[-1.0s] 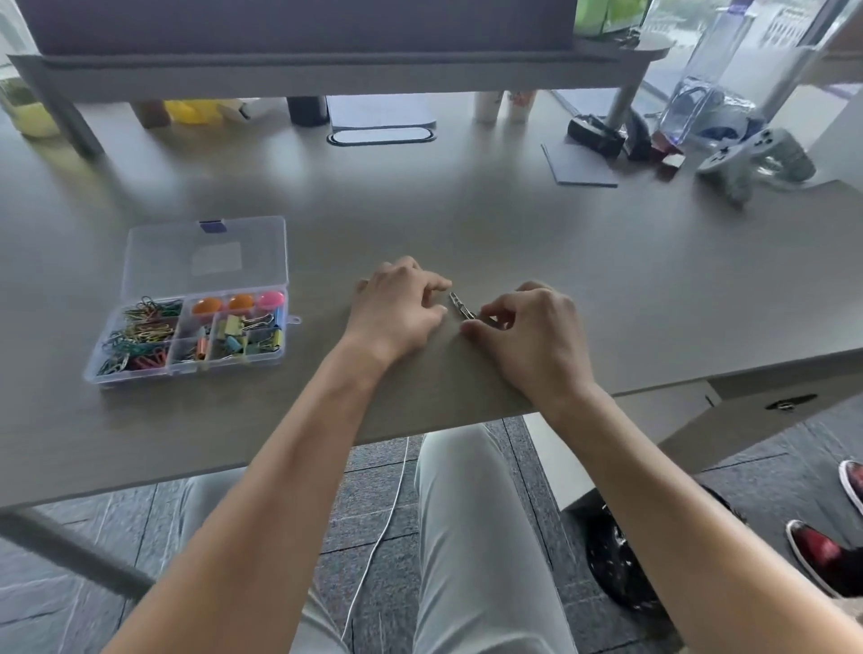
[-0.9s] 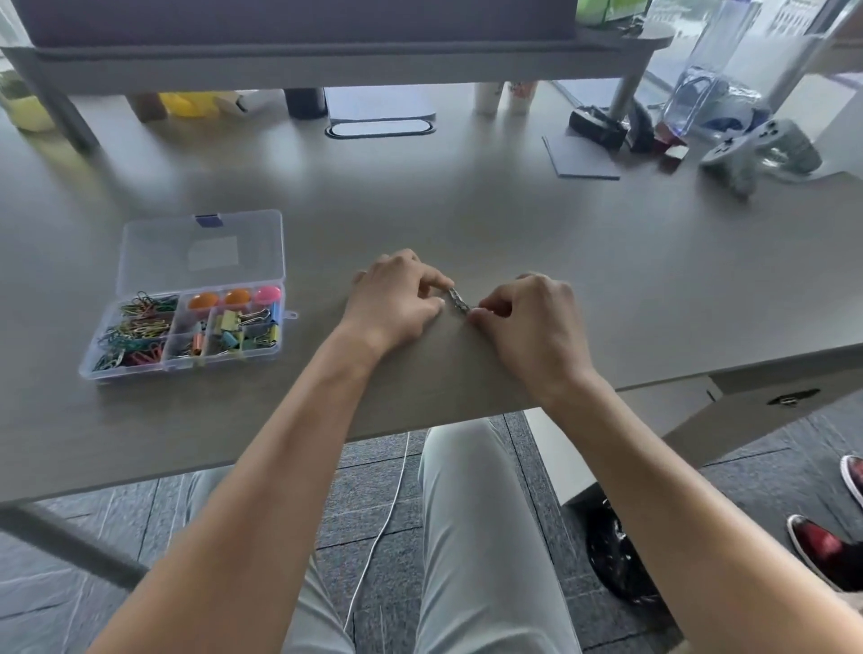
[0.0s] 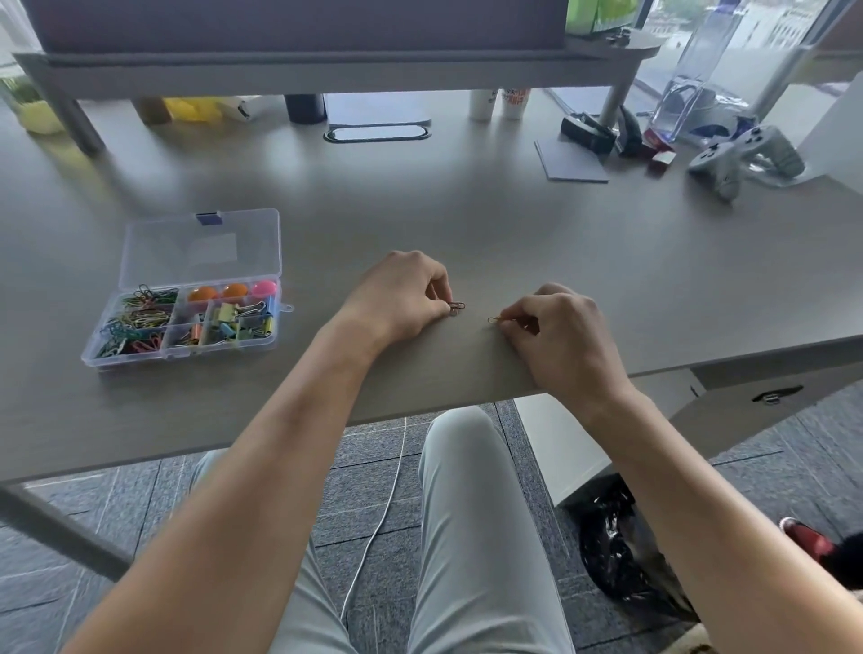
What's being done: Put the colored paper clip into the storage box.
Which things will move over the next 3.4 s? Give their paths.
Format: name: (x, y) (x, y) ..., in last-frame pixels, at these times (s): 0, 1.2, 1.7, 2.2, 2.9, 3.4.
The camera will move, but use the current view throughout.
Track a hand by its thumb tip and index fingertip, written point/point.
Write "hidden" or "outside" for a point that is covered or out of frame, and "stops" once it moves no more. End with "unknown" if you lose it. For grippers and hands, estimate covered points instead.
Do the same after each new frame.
reddish paper clip: (456, 306) (456, 309) (445, 309) (318, 316) (97, 328) (130, 281)
yellow paper clip: (495, 320) (501, 321) (495, 297) (313, 295) (228, 274) (169, 260)
left hand: (447, 310)/(447, 307) (437, 312)/(447, 315) (444, 319)/(431, 318) (237, 309)/(226, 311) (86, 334)/(86, 331) (113, 291)/(120, 285)
right hand: (506, 320)/(499, 317) (511, 328)/(505, 321) (500, 302)/(498, 299) (315, 295)/(313, 294) (167, 300)/(163, 299) (182, 264)/(180, 262)

